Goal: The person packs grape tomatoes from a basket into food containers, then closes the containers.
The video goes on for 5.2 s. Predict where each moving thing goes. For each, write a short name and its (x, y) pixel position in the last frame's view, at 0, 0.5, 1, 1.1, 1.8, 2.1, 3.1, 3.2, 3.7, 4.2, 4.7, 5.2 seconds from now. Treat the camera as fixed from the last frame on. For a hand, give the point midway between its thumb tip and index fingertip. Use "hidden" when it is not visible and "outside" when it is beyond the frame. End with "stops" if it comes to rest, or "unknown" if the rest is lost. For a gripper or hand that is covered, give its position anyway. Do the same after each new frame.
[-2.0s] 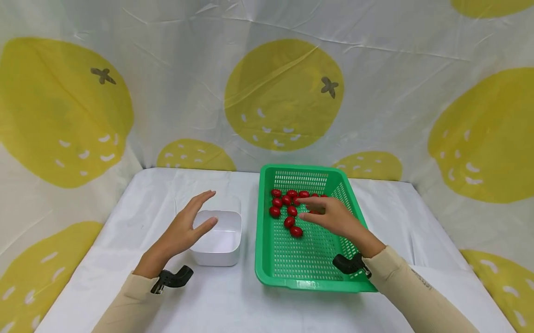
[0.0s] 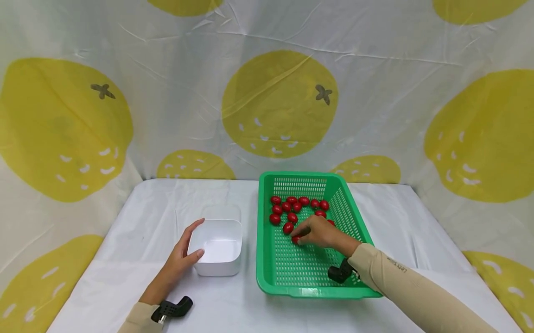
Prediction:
red grape tomato: (295, 240) (294, 240) (286, 236) (285, 234) (267, 222) (248, 225) (218, 235) (218, 234) (216, 248) stops
right hand: (300, 240) (299, 239) (292, 235) (289, 232) (273, 221) (257, 223) (229, 232) (229, 232) (230, 230) (231, 230) (247, 222) (267, 213)

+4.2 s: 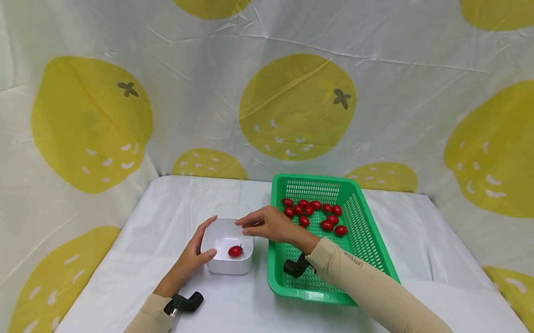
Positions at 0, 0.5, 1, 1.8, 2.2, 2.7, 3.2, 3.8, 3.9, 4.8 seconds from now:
right hand: (245, 230) (261, 223) (281, 214) (298, 220) (299, 225) (303, 231) (302, 235) (301, 235) (301, 234) (298, 225)

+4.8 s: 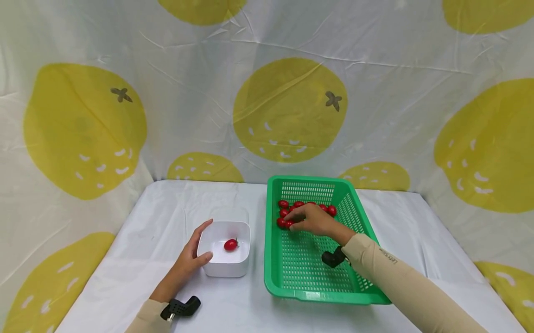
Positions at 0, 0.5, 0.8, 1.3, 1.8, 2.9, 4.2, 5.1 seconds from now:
red grape tomato: (289, 224) (285, 214) (281, 210) (267, 207) (247, 216) (238, 230) (242, 257) (242, 257)
right hand: (293, 225) (290, 216) (284, 210) (270, 208) (250, 217) (240, 231) (243, 226) (276, 211)

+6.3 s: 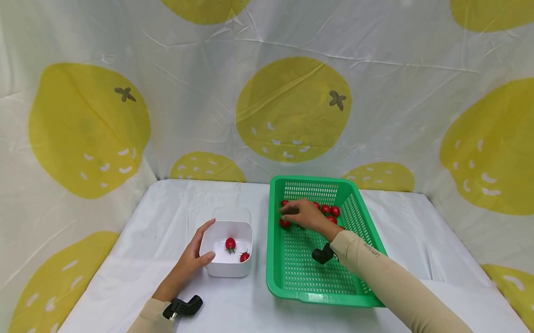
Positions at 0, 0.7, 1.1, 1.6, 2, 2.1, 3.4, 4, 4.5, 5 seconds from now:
red grape tomato: (285, 223) (284, 227) (286, 229) (287, 227) (286, 222) (287, 219) (270, 207) (249, 217) (241, 229) (240, 229)
right hand: (287, 216) (288, 229) (290, 230) (290, 228) (289, 223) (290, 222) (273, 209) (253, 219) (243, 231) (242, 232)

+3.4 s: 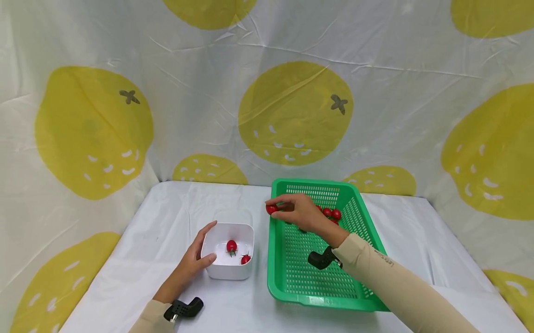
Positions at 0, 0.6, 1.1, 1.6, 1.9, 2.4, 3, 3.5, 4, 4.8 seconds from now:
red grape tomato: (271, 209) (251, 219) (242, 231) (242, 231) (241, 232) (238, 254) stops
right hand: (275, 211) (254, 221) (244, 233) (244, 233) (244, 232) (244, 232) (252, 225) (271, 219) (288, 215) (304, 213)

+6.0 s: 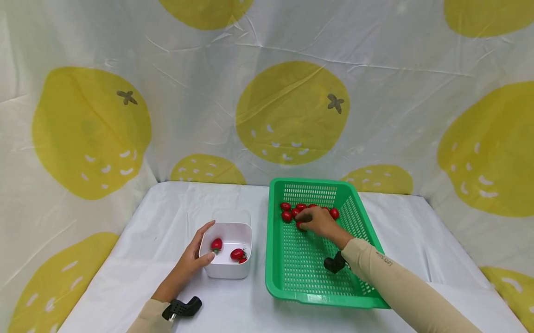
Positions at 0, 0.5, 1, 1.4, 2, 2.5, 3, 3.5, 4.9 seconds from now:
red grape tomato: (300, 226) (299, 226) (298, 224) (297, 220) (289, 212) (275, 211) (261, 212) (248, 219) (241, 244)
right hand: (304, 223) (304, 225) (303, 223) (302, 219) (296, 212) (281, 211) (266, 214) (252, 220) (247, 226)

